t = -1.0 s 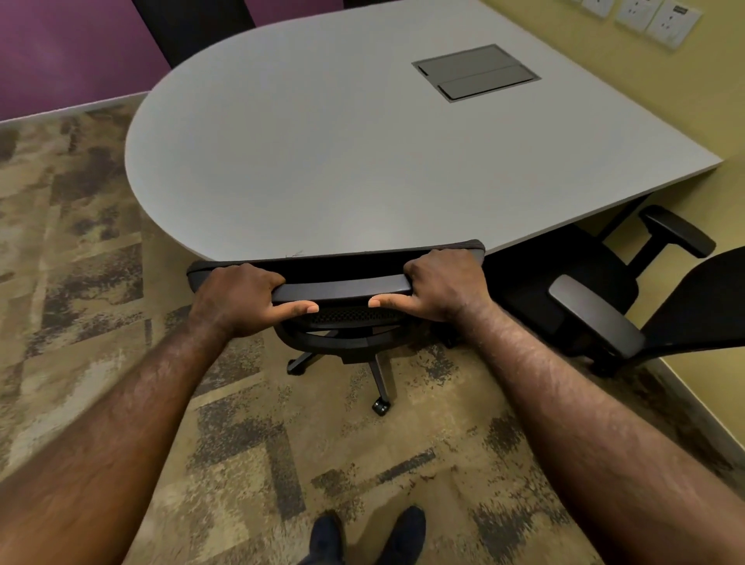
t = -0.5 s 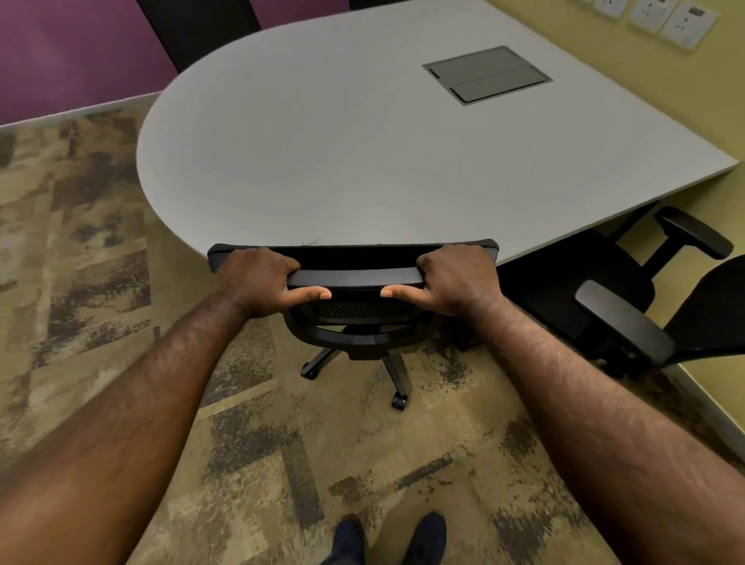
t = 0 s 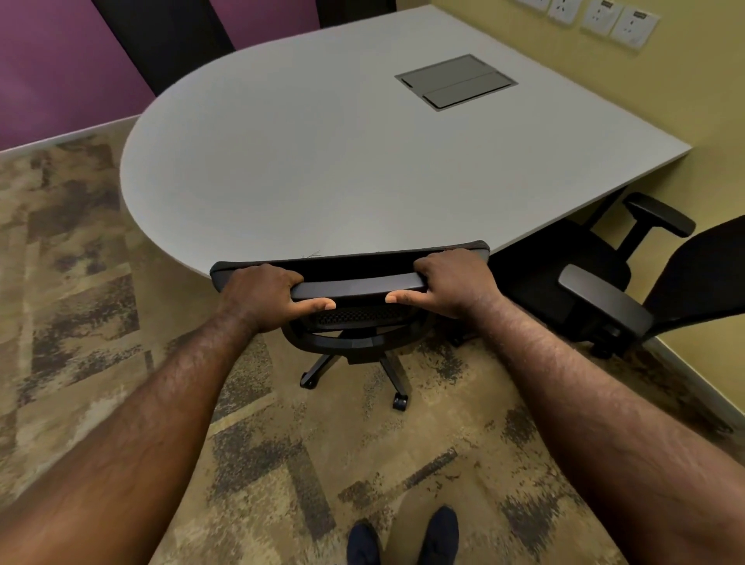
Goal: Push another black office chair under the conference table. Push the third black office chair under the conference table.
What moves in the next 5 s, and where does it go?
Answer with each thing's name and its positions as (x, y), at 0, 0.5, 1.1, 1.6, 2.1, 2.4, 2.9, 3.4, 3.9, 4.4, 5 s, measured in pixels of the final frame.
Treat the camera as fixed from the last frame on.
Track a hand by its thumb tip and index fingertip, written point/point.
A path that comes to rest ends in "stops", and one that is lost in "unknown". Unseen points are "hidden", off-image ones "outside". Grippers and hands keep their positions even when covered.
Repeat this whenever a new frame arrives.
black mesh office chair: (354, 313) (352, 328) stops
black mesh office chair: (611, 285) (611, 285) (611, 285) (611, 285) (611, 285) (628, 300) (625, 296) (623, 294) (616, 297) (617, 295) (651, 288)
left hand: (333, 300)/(288, 302) (383, 272)/(359, 222) (617, 235)/(586, 193) (616, 265)/(598, 241) (590, 286)/(562, 271) (592, 287)/(553, 277) (598, 287)/(584, 301) (589, 281)/(574, 293) (574, 295)/(562, 305) (569, 299)/(559, 308) (603, 270)/(583, 265)
right hand: (387, 293)/(431, 286) (474, 270)/(507, 214) (690, 255)/(723, 218) (677, 297)/(708, 264) (613, 307)/(637, 279) (604, 318)/(629, 288) (602, 319)/(617, 293) (587, 316)/(606, 291) (572, 329)/(590, 306) (565, 327)/(590, 305) (685, 240)/(703, 216)

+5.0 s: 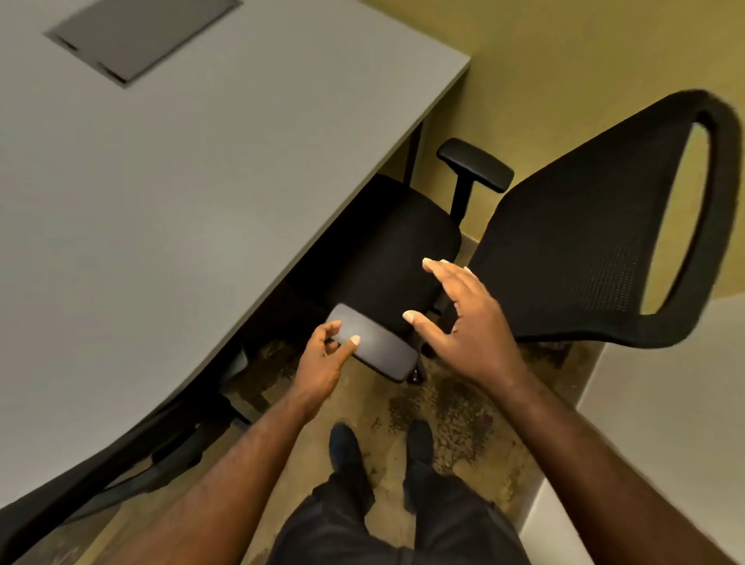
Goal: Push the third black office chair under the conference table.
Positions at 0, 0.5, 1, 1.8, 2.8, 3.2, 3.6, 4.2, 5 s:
black mesh office chair: (460, 262) (460, 262) (460, 262) (461, 255) (408, 246) (406, 234) (400, 233) (382, 219) (372, 208)
left hand: (356, 338)/(341, 323) (477, 292)/(463, 270) (707, 219)/(656, 181) (697, 262)/(671, 274) (557, 253)/(554, 254) (542, 230)/(539, 233) (518, 211)/(509, 214) (461, 176)/(455, 180) (442, 154)/(438, 157)
right hand: (408, 313)/(427, 261) (715, 184)/(718, 135) outside (699, 190)/(712, 179) (605, 169)/(605, 161) (588, 153)/(592, 144) (566, 137)/(570, 129) (523, 109)/(530, 102) (498, 94)/(501, 87)

